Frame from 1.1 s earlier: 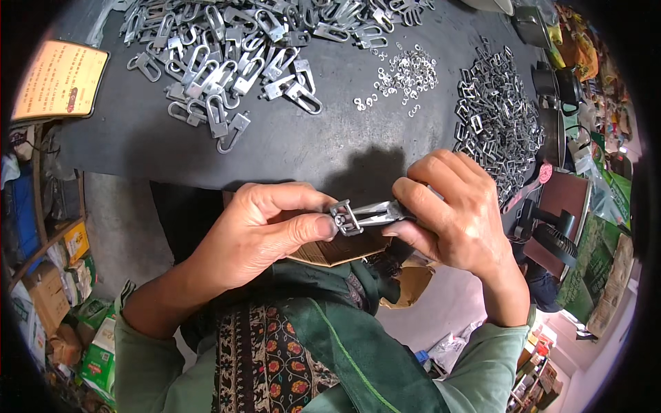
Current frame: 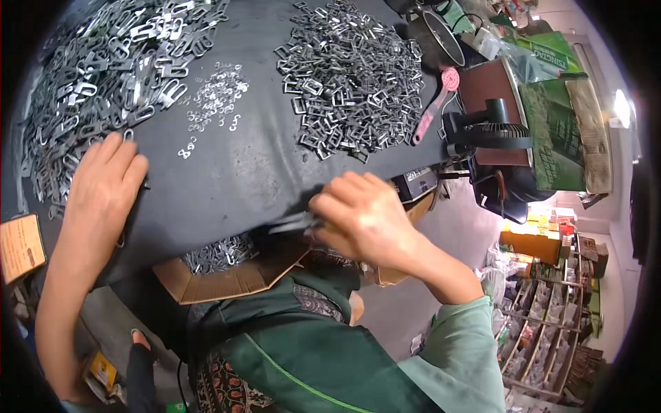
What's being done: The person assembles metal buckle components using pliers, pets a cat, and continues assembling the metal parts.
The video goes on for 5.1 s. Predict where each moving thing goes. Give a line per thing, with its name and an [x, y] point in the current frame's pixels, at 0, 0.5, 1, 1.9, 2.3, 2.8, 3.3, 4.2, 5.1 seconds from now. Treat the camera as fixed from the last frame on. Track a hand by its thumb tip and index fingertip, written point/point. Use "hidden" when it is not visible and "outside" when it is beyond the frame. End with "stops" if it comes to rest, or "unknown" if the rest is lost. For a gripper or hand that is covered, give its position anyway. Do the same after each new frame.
yellow-handled needle-nose pliers: [308, 221] [382, 84] [374, 85] [277, 215] [273, 237] [276, 256] [281, 258] [282, 151] [239, 134]
long metal loop with stem: hidden [119, 241] [200, 244] [224, 235] [250, 262] [250, 274] [253, 269] [252, 248] [255, 292]
rectangular metal buckle frame: hidden hidden hidden [259, 226] [263, 257] [260, 269] [261, 266] [268, 240] [271, 288]
left hand: [128, 181]/[134, 164] [117, 252]/[116, 212] [205, 251]/[198, 230] [220, 234]/[223, 221] [255, 264]/[267, 264] [247, 271]/[264, 262] [252, 277]/[248, 265] [255, 250]/[267, 238] [258, 298]/[264, 285]
right hand: [321, 231]/[329, 212] [384, 90]/[392, 83] [375, 97]/[385, 89] [267, 232]/[270, 222] [274, 245]/[272, 234] [282, 266]/[285, 251] [274, 274]/[282, 261] [290, 165]/[299, 145] [259, 135]/[242, 115]

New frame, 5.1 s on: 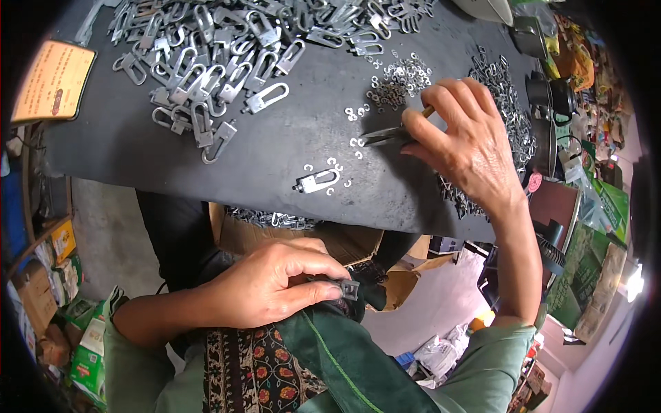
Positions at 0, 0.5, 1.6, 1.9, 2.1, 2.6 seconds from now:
yellow-handled needle-nose pliers: [401, 133] [397, 205] [388, 255] [412, 228] [499, 162] [480, 139]
long metal loop with stem: [330, 286] [312, 230] [323, 260] hidden hidden hidden
long metal loop with stem: [317, 181] [317, 181] [317, 181] [315, 170] [319, 174] [252, 115]
rectangular metal buckle frame: [350, 290] [334, 236] [344, 258] hidden hidden hidden
left hand: [332, 294]/[342, 283] [320, 242]/[328, 235] [310, 215]/[315, 181] [301, 180]/[308, 168] [307, 182]/[317, 166] [251, 125]/[262, 89]
right hand: [414, 146]/[421, 122] [400, 214]/[420, 183] [386, 264]/[406, 241] [423, 237]/[434, 223] [494, 172]/[502, 169] [476, 140]/[486, 146]

